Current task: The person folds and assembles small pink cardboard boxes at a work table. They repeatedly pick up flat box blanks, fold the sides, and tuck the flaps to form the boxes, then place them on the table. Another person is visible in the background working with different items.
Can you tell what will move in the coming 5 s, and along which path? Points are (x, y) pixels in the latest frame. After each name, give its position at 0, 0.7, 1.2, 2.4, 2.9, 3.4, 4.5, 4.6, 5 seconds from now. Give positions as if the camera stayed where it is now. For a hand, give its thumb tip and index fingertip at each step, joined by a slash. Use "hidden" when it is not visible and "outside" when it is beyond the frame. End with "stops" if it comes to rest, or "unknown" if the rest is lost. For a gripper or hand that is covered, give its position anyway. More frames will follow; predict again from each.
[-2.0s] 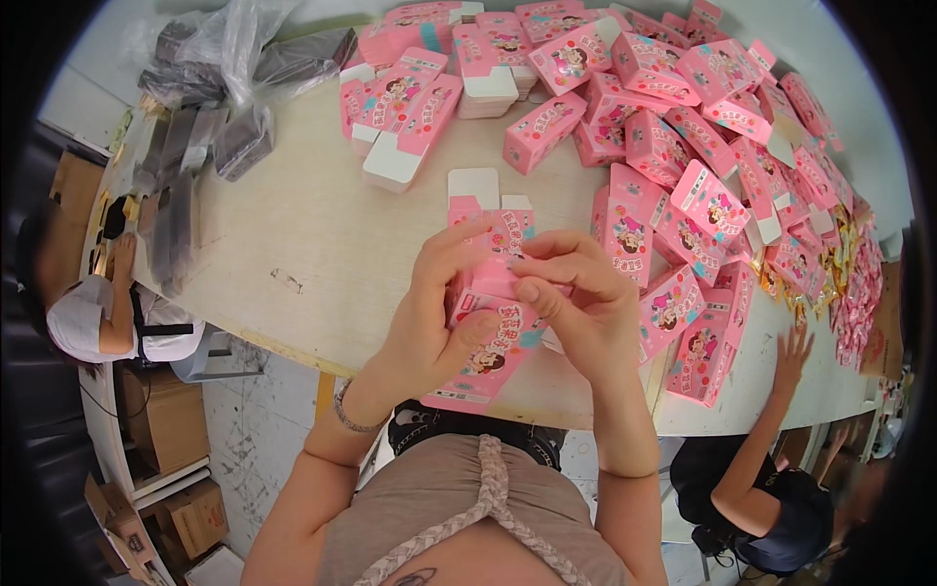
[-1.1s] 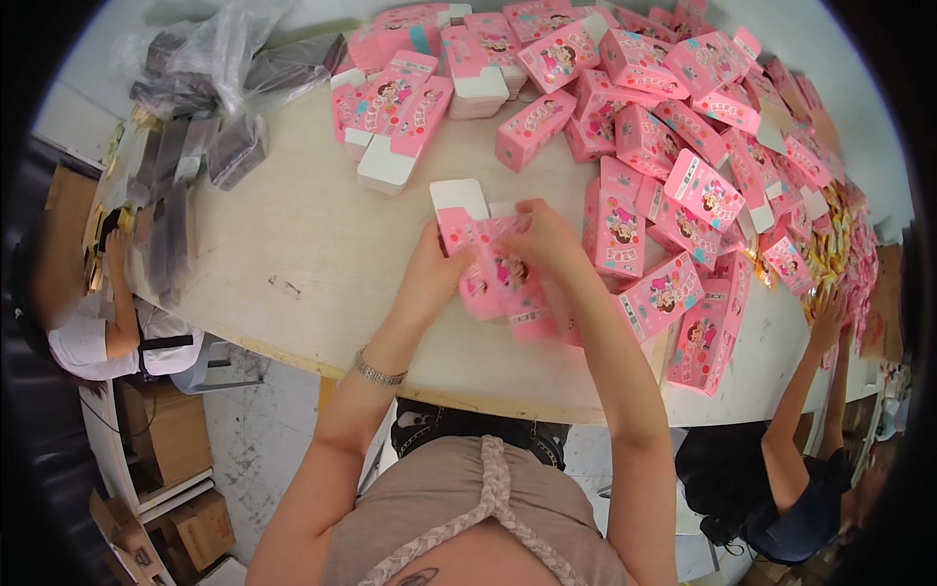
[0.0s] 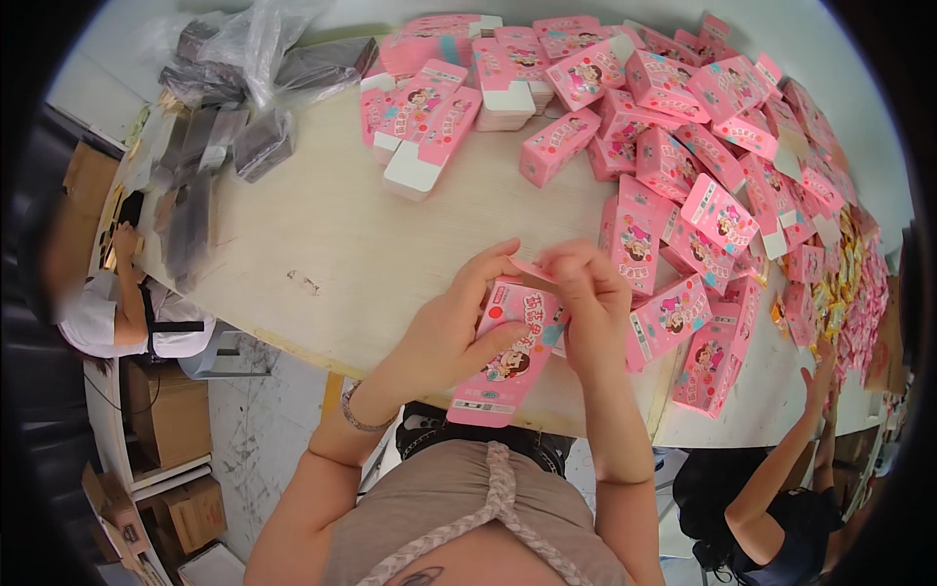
pink cardboard box: (509, 346) (538, 263) (579, 216) stops
stack of flat pink box blanks: (429, 129) (429, 129) (444, 138) (461, 246) (438, 250) (435, 252) (442, 202) (438, 203) (449, 278)
left hand: (518, 331)/(508, 257) (457, 209)/(451, 170) (410, 104)/(388, 102) (449, 199)/(447, 206) (389, 230)/(400, 213) (366, 292)/(357, 185) (474, 274)/(388, 217) (467, 276)/(386, 218) (450, 340)/(384, 265)
right hand: (548, 265)/(547, 260) (622, 237)/(614, 227) (449, 96)/(445, 84) (480, 266)/(497, 238) (492, 309)/(515, 243) (510, 260)/(502, 217) (507, 259)/(510, 257) (506, 264)/(509, 262) (534, 258)/(541, 257)

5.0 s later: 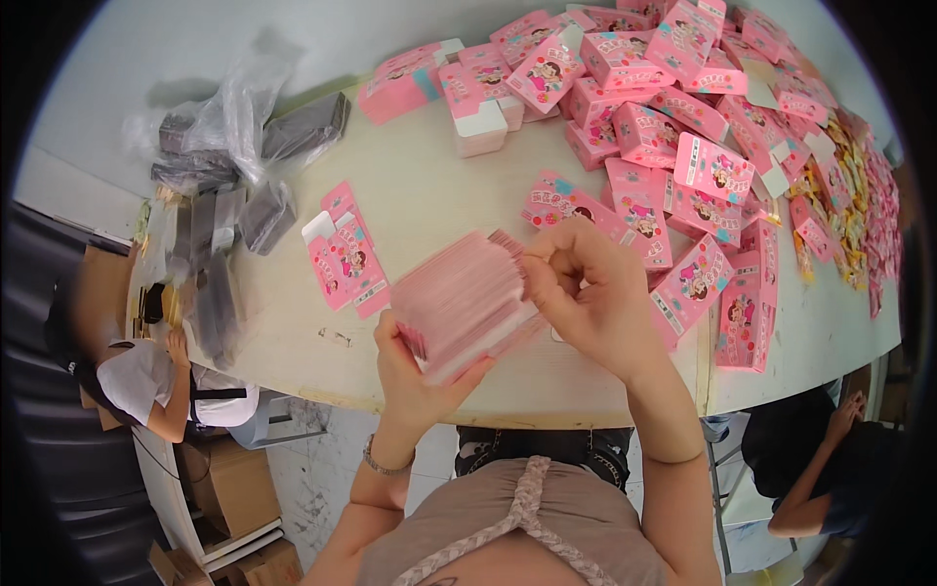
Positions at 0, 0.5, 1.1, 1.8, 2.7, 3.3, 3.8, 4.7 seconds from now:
stack of flat pink box blanks: (461, 303) (473, 300) (500, 319) (444, 327) (465, 283) (465, 273) stops
pink cardboard box: (343, 256) (343, 256) (343, 256) (343, 256) (343, 256) (369, 269) (317, 366) (577, 391)
thin rubber band: (518, 259) (525, 260) (569, 246) hidden hidden hidden hidden hidden
pink cardboard box: (634, 323) (634, 323) (634, 323) (634, 323) (634, 323) (605, 244) (631, 241) (631, 241)
left hand: (482, 361)/(404, 304) (484, 369)/(419, 311) (498, 381)/(441, 328) (437, 385)/(417, 343) (456, 275)/(447, 257) (377, 260)/(333, 253) (351, 340)/(334, 300) (599, 389)/(573, 307)
right hand: (535, 265)/(542, 262) (534, 249)/(544, 241) (607, 227)/(602, 234) (567, 320)/(550, 301) (613, 405)/(605, 377) (547, 253)/(538, 212) (460, 395)/(423, 345) (608, 347)/(625, 295)

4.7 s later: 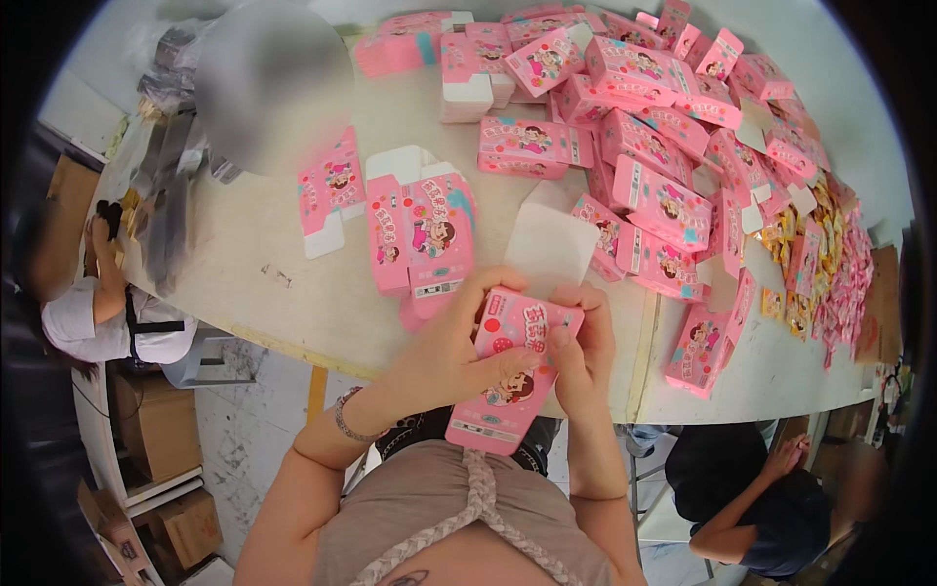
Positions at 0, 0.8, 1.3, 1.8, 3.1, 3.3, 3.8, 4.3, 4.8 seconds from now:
stack of flat pink box blanks: (419, 231) (419, 231) (419, 231) (419, 231) (419, 231) (419, 231) (419, 231) (422, 235) (402, 254)
pink cardboard box: (512, 359) (483, 342) (656, 146) stops
pink cardboard box: (331, 188) (331, 188) (337, 183) (301, 232) (497, 374) (498, 380) (493, 384) (764, 54) hidden
left hand: (534, 366)/(522, 279) (496, 368)/(493, 298) (343, 201)/(297, 186) (290, 280)/(285, 246) (499, 365)/(498, 320) (500, 382)/(485, 306) (494, 402)/(492, 362) (397, 227)/(370, 193) (385, 235)/(372, 210)
right hand: (551, 327)/(576, 280) (506, 365)/(500, 315) (540, 220)/(550, 177) (398, 305)/(401, 275) (521, 337)/(527, 307) (524, 341)/(520, 316) (517, 414)/(505, 366) (472, 263)/(496, 207) (406, 248)/(434, 211)

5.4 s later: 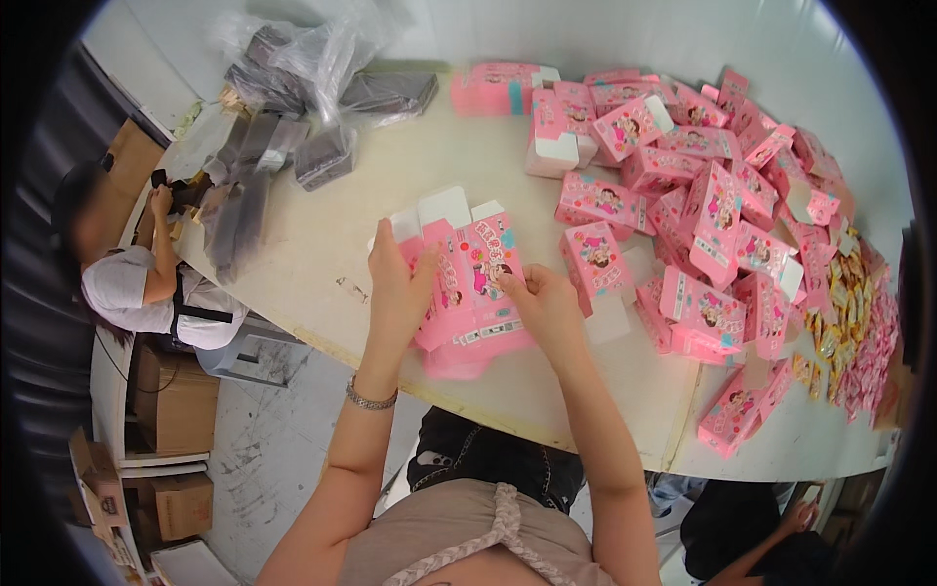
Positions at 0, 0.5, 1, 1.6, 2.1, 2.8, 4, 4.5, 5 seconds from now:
stack of flat pink box blanks: (451, 305) (443, 279) stops
pink cardboard box: (476, 278) (574, 317) (557, 392) (519, 385) hidden hidden hidden hidden hidden
pink cardboard box: hidden (449, 276) (449, 276) (449, 276) (438, 272) (565, 307) (872, 176) hidden hidden
pink cardboard box: hidden hidden hidden hidden hidden (439, 279) (439, 279) (457, 262) (538, 278)
left hand: (432, 246)/(387, 221) (538, 285)/(548, 206) (578, 376)/(566, 321) (543, 386)/(531, 334) (402, 322)/(379, 289) (550, 303)/(539, 228) (429, 274)/(382, 229) (409, 270)/(370, 242) (487, 229)/(499, 223)
right hand: (509, 281)/(516, 274) (563, 342)/(620, 268) (610, 321)/(606, 318) (550, 392)/(544, 350) (490, 288)/(510, 245) (562, 309)/(619, 235) (713, 265)/(727, 238) (475, 259)/(490, 247) (573, 334)/(572, 313)

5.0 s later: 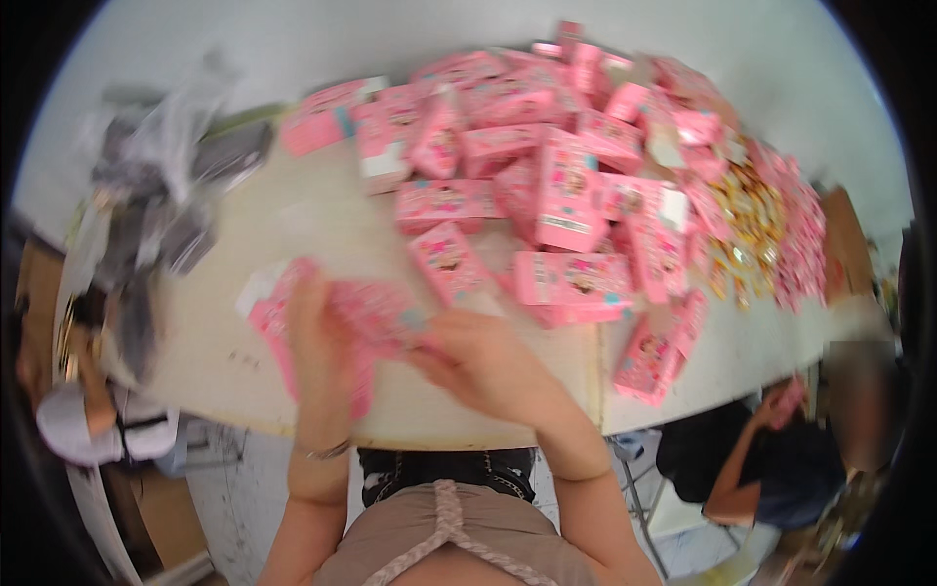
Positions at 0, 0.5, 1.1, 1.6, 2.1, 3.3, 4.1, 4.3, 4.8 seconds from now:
stack of flat pink box blanks: (286, 330) (286, 330) (286, 330) (286, 330) (329, 339) (319, 325) (319, 325) (319, 325) (370, 322)
pink cardboard box: (369, 315) (438, 319) (413, 378) (391, 401) hidden hidden hidden hidden hidden
pink cardboard box: hidden (298, 317) (298, 317) (298, 317) (305, 311) (389, 397) (364, 409) (598, 69) (598, 69)
pink cardboard box: hidden hidden hidden hidden hidden (327, 307) (327, 307) (327, 307) (359, 294)
left hand: (313, 282)/(326, 270) (420, 314)/(406, 262) (435, 380)/(399, 308) (416, 389)/(396, 328) (320, 340)/(286, 312) (437, 385)/(407, 318) (402, 383)/(382, 334) (285, 329)/(258, 316) (345, 316)/(319, 296)
right hand: (421, 355)/(412, 337) (424, 327)/(457, 245) (453, 327)/(441, 300) (428, 389)/(398, 344) (359, 317)/(373, 286) (448, 325)/(447, 301) (456, 375)/(435, 326) (445, 283)/(458, 244) (396, 300)/(409, 282)

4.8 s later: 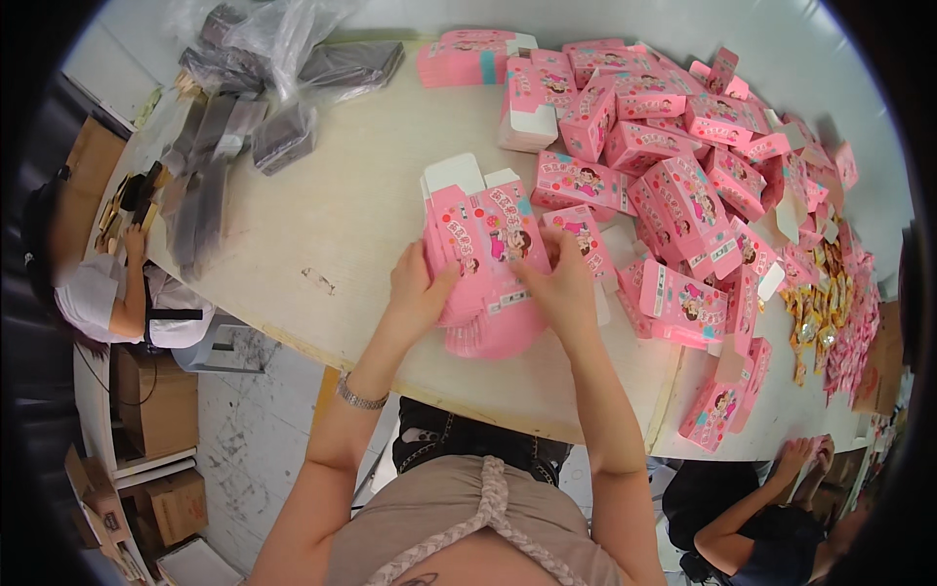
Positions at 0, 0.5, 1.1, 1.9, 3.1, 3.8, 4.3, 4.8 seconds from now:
stack of flat pink box blanks: (483, 278) (481, 248) stops
pink cardboard box: (483, 246) (545, 293) (554, 370) (528, 364) hidden hidden hidden hidden
pink cardboard box: hidden hidden (484, 243) (484, 243) (542, 272) (555, 360) (559, 349) (595, 270)
left hand: (449, 262)/(424, 234) (517, 248)/(510, 192) (556, 354)/(550, 291) (525, 381)/(522, 327) (519, 243)/(520, 191) (568, 339)/(565, 285) (561, 376)/(554, 276) (503, 324)/(483, 262)
right hand: (513, 264)/(527, 248) (546, 345)/(563, 275) (570, 319)/(606, 259) (541, 373)/(542, 336) (557, 341)/(579, 260) (583, 313)/(600, 294) (582, 323)/(580, 302) (631, 282)/(630, 260)

